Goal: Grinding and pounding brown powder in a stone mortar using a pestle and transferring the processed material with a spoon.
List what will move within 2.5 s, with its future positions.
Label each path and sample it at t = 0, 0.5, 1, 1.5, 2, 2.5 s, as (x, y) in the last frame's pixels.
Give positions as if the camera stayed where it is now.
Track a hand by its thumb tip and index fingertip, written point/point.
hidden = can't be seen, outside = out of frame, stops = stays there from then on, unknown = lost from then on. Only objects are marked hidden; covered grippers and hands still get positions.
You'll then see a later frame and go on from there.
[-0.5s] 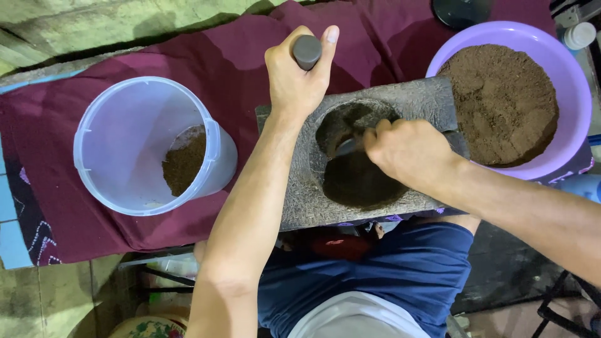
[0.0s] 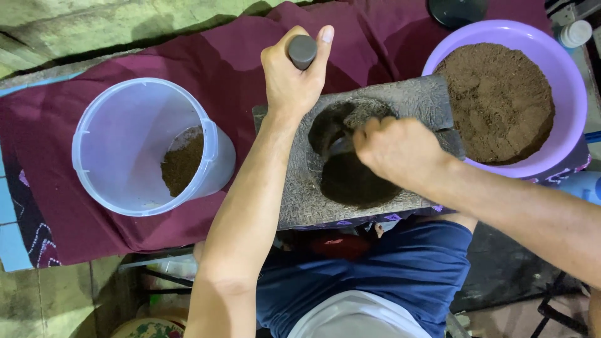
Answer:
metal spoon: (344, 138) (359, 142) (368, 141) (360, 139) (367, 133) (377, 156)
right hand: (376, 136)/(375, 134) (392, 144)/(395, 142) (417, 140)/(411, 129) (411, 136)/(390, 119) (413, 128)/(407, 120) (413, 149)/(417, 148)

